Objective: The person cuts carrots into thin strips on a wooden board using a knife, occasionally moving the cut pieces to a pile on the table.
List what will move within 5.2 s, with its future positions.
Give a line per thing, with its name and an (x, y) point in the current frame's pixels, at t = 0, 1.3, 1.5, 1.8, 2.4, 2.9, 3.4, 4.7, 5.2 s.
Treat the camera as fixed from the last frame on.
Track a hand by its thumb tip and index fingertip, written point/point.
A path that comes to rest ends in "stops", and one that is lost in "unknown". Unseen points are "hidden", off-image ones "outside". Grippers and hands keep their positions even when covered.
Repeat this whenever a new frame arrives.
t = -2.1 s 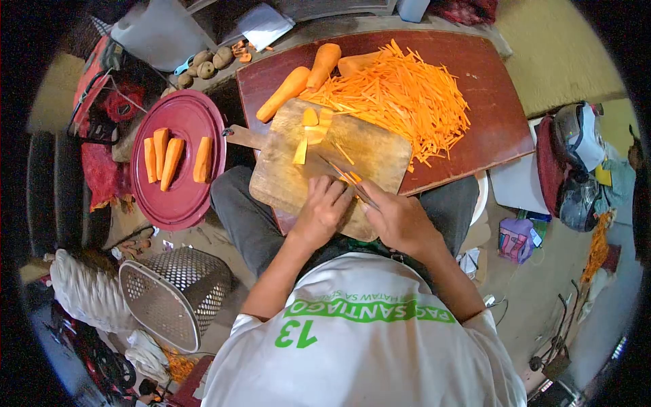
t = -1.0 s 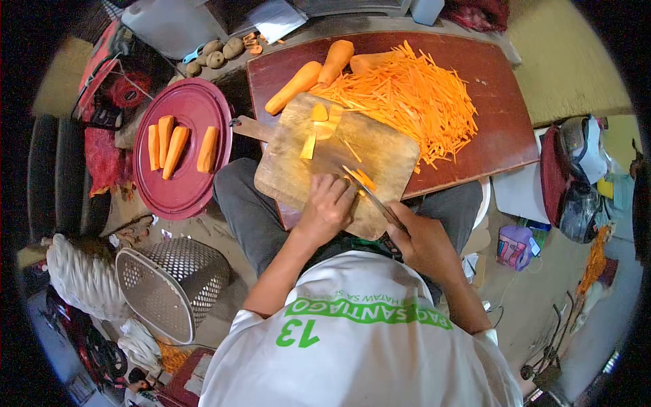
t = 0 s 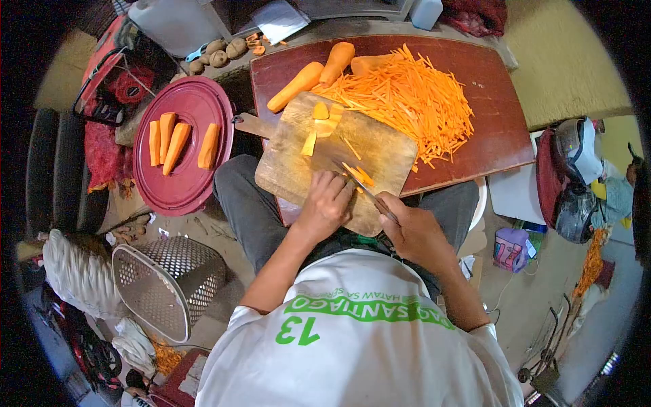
kitchen knife with patterned blade: (368, 194) (366, 194) (363, 198) (363, 197) (368, 175) (409, 104) (429, 127) (380, 179) (388, 176)
rounded carrot slice: (320, 111) (320, 111) (320, 111) (320, 111) (320, 111) (320, 111) hidden (325, 123) (342, 156)
left hand: (344, 207)/(352, 184) (343, 203)/(348, 185) (345, 203)/(350, 185) (345, 203)/(350, 185) (346, 199)/(350, 186) (350, 186)/(350, 178) (406, 90)/(408, 76) (326, 135)/(327, 115) (338, 166)/(340, 155)
right hand: (382, 220)/(382, 202) (382, 220)/(379, 200) (378, 225)/(377, 204) (378, 227)/(377, 202) (390, 198)/(388, 180) (423, 133)/(424, 109) (435, 157)/(426, 132) (392, 210)/(393, 185) (396, 204)/(396, 181)

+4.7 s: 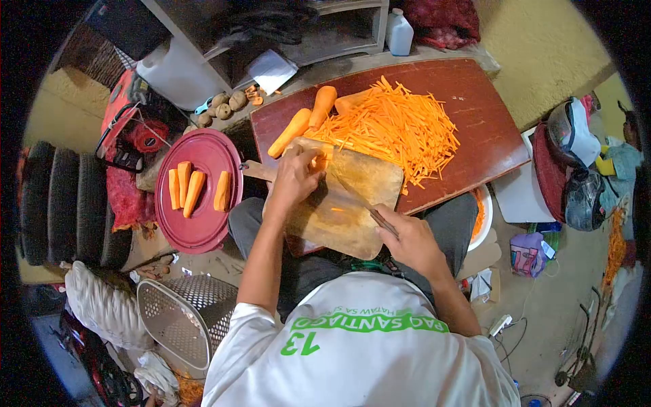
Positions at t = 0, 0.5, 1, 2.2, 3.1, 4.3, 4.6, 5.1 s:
kitchen knife with patterned blade: (366, 206) (372, 201) (375, 203) (378, 207) (379, 210) (376, 202) (380, 201) (373, 215)
rounded carrot slice: (317, 163) (335, 190) (341, 194) hidden hidden hidden hidden (320, 182)
flat carrot slice: hidden hidden (347, 204) (349, 197) (355, 188) (352, 183) (357, 187) (355, 192)
left hand: (319, 173)/(318, 156) (331, 199)/(332, 189) (341, 211)/(339, 202) (347, 208)/(347, 194) (353, 209)/(355, 194) (353, 205)/(354, 182) (331, 200)/(330, 177) (348, 214)/(353, 197)

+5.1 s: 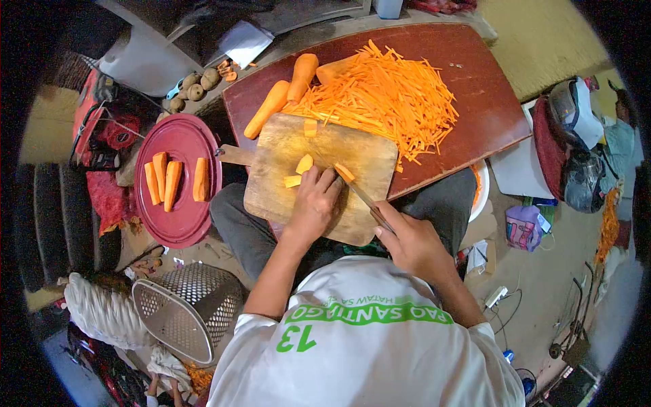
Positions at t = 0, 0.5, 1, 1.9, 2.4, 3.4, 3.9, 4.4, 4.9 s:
kitchen knife with patterned blade: (366, 200) (359, 191) (356, 192) (350, 192) (344, 186) (361, 186) (373, 151) (389, 141) (373, 192)
left hand: (337, 198)/(342, 179) (341, 194)/(344, 177) (341, 193)/(343, 179) (333, 198)/(335, 180) (331, 198)/(331, 178) (323, 186)/(323, 181) (313, 189)/(309, 186) (332, 183)/(328, 173) (300, 178)/(293, 166)
right hand: (378, 231)/(378, 205) (369, 218)/(371, 194) (367, 219)/(367, 194) (362, 217)/(361, 197) (355, 209)/(354, 191) (376, 210)/(373, 195) (389, 162)/(384, 147) (401, 161)/(400, 137) (386, 218)/(383, 195)

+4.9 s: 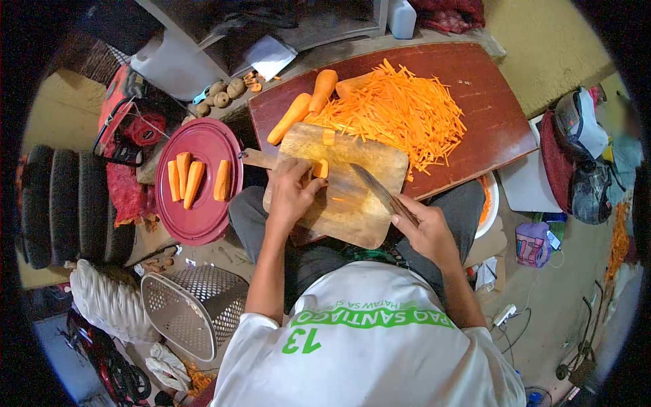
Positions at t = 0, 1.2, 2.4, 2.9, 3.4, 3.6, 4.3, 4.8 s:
kitchen knife with patterned blade: (384, 194) (386, 196) (363, 193) (365, 198) (357, 191) (355, 186) stops
rounded carrot slice: (320, 169) (356, 183) (350, 182) (356, 185) (355, 185) (354, 188) hidden hidden
left hand: (317, 181)/(311, 170) (353, 204)/(354, 190) (354, 199)/(354, 188) (348, 205)/(350, 187) (345, 202)/(346, 187) (344, 199)/(347, 186) stops
right hand: (395, 218)/(393, 198) (394, 218)/(392, 199) (378, 223)/(378, 205) (377, 226)/(379, 212) (369, 216)/(370, 200) (367, 209)/(368, 194) (368, 209)/(368, 199) (366, 203)/(366, 192)

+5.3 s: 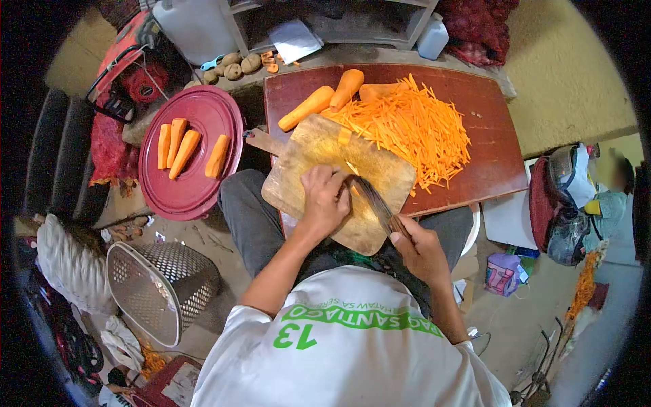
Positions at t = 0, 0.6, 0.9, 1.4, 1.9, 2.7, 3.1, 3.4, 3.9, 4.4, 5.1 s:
kitchen knife with patterned blade: (380, 207) (403, 141) (388, 167) (395, 180) (389, 170) (391, 176) stops
left hand: (346, 189)/(347, 175) (344, 190)/(346, 176) (357, 179)/(350, 170) (382, 136)/(385, 122) (335, 192)/(329, 178) (337, 193)/(331, 181) (334, 193)/(328, 183) (335, 192)/(329, 184) (335, 191)/(330, 183) (336, 191)/(332, 184) (336, 185)/(331, 181)
right hand: (393, 234)/(390, 222) (415, 162)/(413, 153) (400, 202)/(402, 178) (393, 205)/(395, 184) (389, 203)/(391, 182) (428, 239)/(441, 223) (426, 238)/(436, 222) (425, 237)/(435, 222) (425, 239)/(433, 224) (426, 237)/(435, 223) (433, 252)/(442, 238)

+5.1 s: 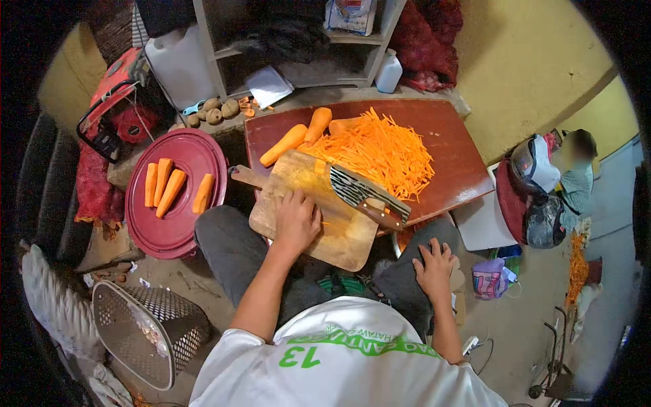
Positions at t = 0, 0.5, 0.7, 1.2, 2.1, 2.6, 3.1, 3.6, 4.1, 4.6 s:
kitchen knife with patterned blade: (365, 196) (365, 196) (364, 193) (359, 200) (356, 217) (350, 222) (348, 219) (346, 217) (343, 219) (338, 214)
long rectangular carrot slice: hidden (307, 207) (309, 207) (313, 201) (329, 196) (328, 192) (327, 195) (328, 202) stops
left hand: (317, 209)/(312, 205) (303, 208)/(302, 202) (304, 216)/(305, 207) (308, 211)/(307, 207) (324, 216)/(328, 207) (326, 217)/(332, 201) (323, 217)/(330, 202) (321, 217)/(326, 203) stops
right hand: (416, 261)/(421, 247) (387, 256)/(387, 237) (385, 232)/(376, 208) (379, 225)/(369, 202) (370, 238)/(366, 210) (361, 240)/(360, 212) (358, 239)/(359, 212) (356, 235)/(357, 206) (353, 236)/(353, 211) (349, 230)/(347, 210)

